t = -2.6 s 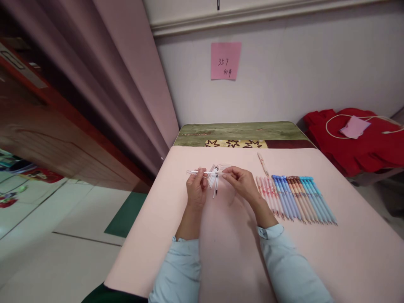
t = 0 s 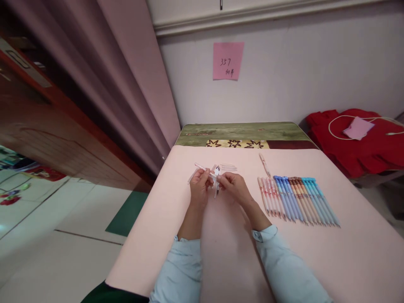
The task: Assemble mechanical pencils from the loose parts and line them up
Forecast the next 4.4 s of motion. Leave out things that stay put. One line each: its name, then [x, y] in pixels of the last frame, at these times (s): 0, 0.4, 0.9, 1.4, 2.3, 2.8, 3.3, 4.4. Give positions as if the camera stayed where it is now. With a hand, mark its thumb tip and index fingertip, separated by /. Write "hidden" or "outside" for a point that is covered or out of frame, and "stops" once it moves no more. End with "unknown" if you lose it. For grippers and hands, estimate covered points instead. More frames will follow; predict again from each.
pink patterned mechanical pencil: [210, 174] [210, 174] [210, 173] [214, 171] [266, 161] stops
white refill with dark tip: hidden hidden hidden hidden [217, 182] [217, 182] [217, 182] [226, 179]
left hand: [210, 170]/[209, 172] [210, 170]/[209, 173] [211, 171]/[210, 174] [215, 172]/[213, 172] [199, 168]/[204, 174] [203, 170]/[204, 172] [207, 173]/[207, 172] [214, 177]/[212, 174]
right hand: [218, 176]/[219, 184] [218, 175]/[218, 186] [216, 178]/[218, 188] [219, 181]/[219, 184] [273, 168]/[273, 167] [247, 169]/[246, 171] [238, 174]/[236, 175] [225, 182]/[230, 185]

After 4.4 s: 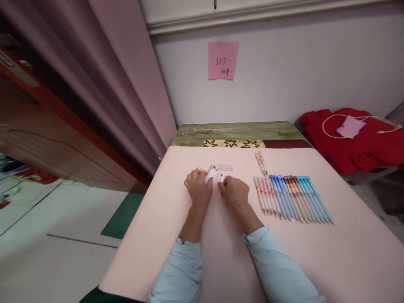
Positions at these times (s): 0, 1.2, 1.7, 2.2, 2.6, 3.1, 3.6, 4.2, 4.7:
clear pencil grip section: hidden [228, 176] [227, 169] [227, 168] [228, 168] [228, 169] [228, 169] [237, 165] [239, 166]
white refill with dark tip: hidden hidden hidden hidden hidden [211, 176] [207, 169] [221, 171] [223, 173]
left hand: [210, 178]/[208, 175] [203, 178]/[203, 176] [202, 171]/[200, 170] [201, 170]/[200, 171] [193, 172]/[192, 172] [207, 180]/[208, 177] [205, 178]/[205, 178] [216, 178]/[216, 178] [217, 178]/[217, 178]
right hand: [222, 182]/[226, 185] [231, 178]/[232, 178] [228, 171]/[229, 170] [229, 170]/[227, 171] [232, 168]/[230, 173] [231, 172]/[230, 171] [229, 172]/[228, 171] [243, 162]/[242, 167] [244, 163]/[242, 167]

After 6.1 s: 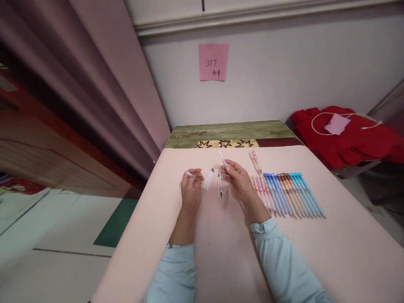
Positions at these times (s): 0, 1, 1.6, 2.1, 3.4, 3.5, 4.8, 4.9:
clear pencil grip section: [227, 167] [213, 176] [214, 174] [214, 174] [212, 177] stops
white refill with dark tip: [223, 161] [206, 174] hidden hidden hidden hidden hidden hidden
right hand: [225, 167]/[226, 163] [216, 179]/[215, 176] [218, 172]/[219, 176] [218, 172]/[219, 177] [216, 174]/[215, 179] [212, 178]/[215, 177] [213, 177]/[214, 179] [215, 175]/[214, 182]

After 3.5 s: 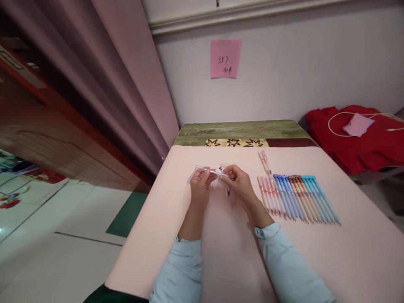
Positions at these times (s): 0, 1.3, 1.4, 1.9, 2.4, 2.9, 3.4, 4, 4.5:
pink patterned pencil barrel: [205, 169] [205, 169] [205, 169] [205, 167] [273, 154] [268, 157] stops
clear pencil grip section: [222, 174] [221, 175] [220, 175] [218, 176] [282, 167] [273, 169] stops
clear pencil grip section: hidden hidden hidden hidden [237, 184] [237, 184] [237, 183] [237, 182] [235, 175]
left hand: [210, 171]/[208, 169] [210, 171]/[209, 169] [211, 171]/[209, 170] [210, 169]/[208, 169] [206, 169]/[208, 171] [205, 169]/[206, 171] [200, 170]/[201, 170] [199, 171]/[198, 172] [212, 179]/[213, 182]
right hand: [221, 175]/[223, 175] [221, 175]/[222, 176] [223, 173]/[222, 180] [218, 177]/[219, 175] [280, 163]/[282, 166] [277, 157]/[279, 161] [234, 176]/[231, 177] [241, 185]/[235, 183] [238, 177]/[235, 175]

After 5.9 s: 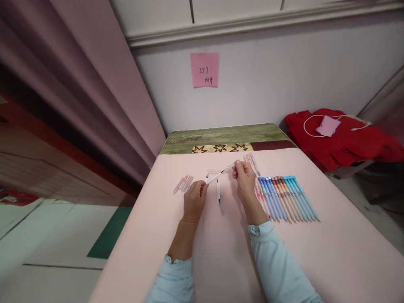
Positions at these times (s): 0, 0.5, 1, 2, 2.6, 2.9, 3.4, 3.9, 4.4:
clear pencil grip section: [231, 166] [225, 171] [213, 186] [227, 170] [223, 171] [222, 173] [214, 178] [209, 181] [209, 182]
white refill with dark tip: [215, 177] [216, 177] [205, 183] [228, 164] [216, 169] [215, 172] [207, 178] hidden hidden
pink patterned pencil barrel: [189, 183] [189, 183] [191, 183] [194, 182] [199, 177] [199, 177] [196, 179] [190, 180] [191, 180]
left hand: [205, 185]/[206, 187] [206, 185]/[206, 186] [195, 182]/[193, 173] [192, 190]/[193, 190] [195, 181]/[194, 181] [196, 181]/[195, 180] [194, 180]/[191, 177] [197, 180]/[197, 178] [196, 179]/[195, 178]
right hand: [237, 161]/[236, 168] [229, 164]/[231, 172] [211, 188]/[210, 186] [225, 169]/[228, 166] [225, 171]/[224, 170] [226, 172]/[225, 171] [217, 178]/[217, 177] [211, 180]/[214, 181] [210, 177]/[212, 188]

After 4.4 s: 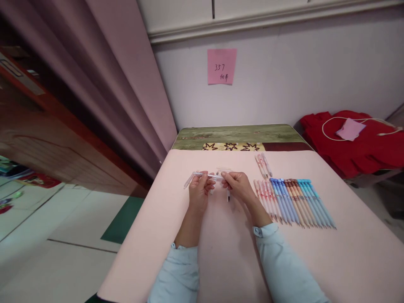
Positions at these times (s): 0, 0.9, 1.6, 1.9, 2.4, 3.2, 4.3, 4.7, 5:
clear pencil grip section: [220, 178] [220, 178] [220, 178] [220, 178] [220, 179] [219, 180] [253, 170] stops
pink patterned pencil barrel: [202, 174] [202, 175] [202, 175] [202, 175] [202, 175] [203, 174] [250, 161] stops
clear pencil grip section: hidden hidden hidden hidden hidden hidden [230, 205] [230, 202] [233, 184]
left hand: [207, 173]/[206, 173] [209, 174]/[208, 174] [209, 174]/[208, 175] [209, 174]/[208, 175] [210, 174]/[208, 175] [211, 175]/[208, 174] [184, 177]/[184, 176] [210, 181]/[211, 184] [205, 180]/[206, 183]
right hand: [222, 173]/[222, 184] [222, 175]/[222, 182] [222, 176]/[222, 183] [222, 175]/[221, 182] [221, 176]/[221, 183] [221, 184]/[220, 184] [237, 180]/[238, 184] [228, 200]/[239, 203] [234, 185]/[238, 193]

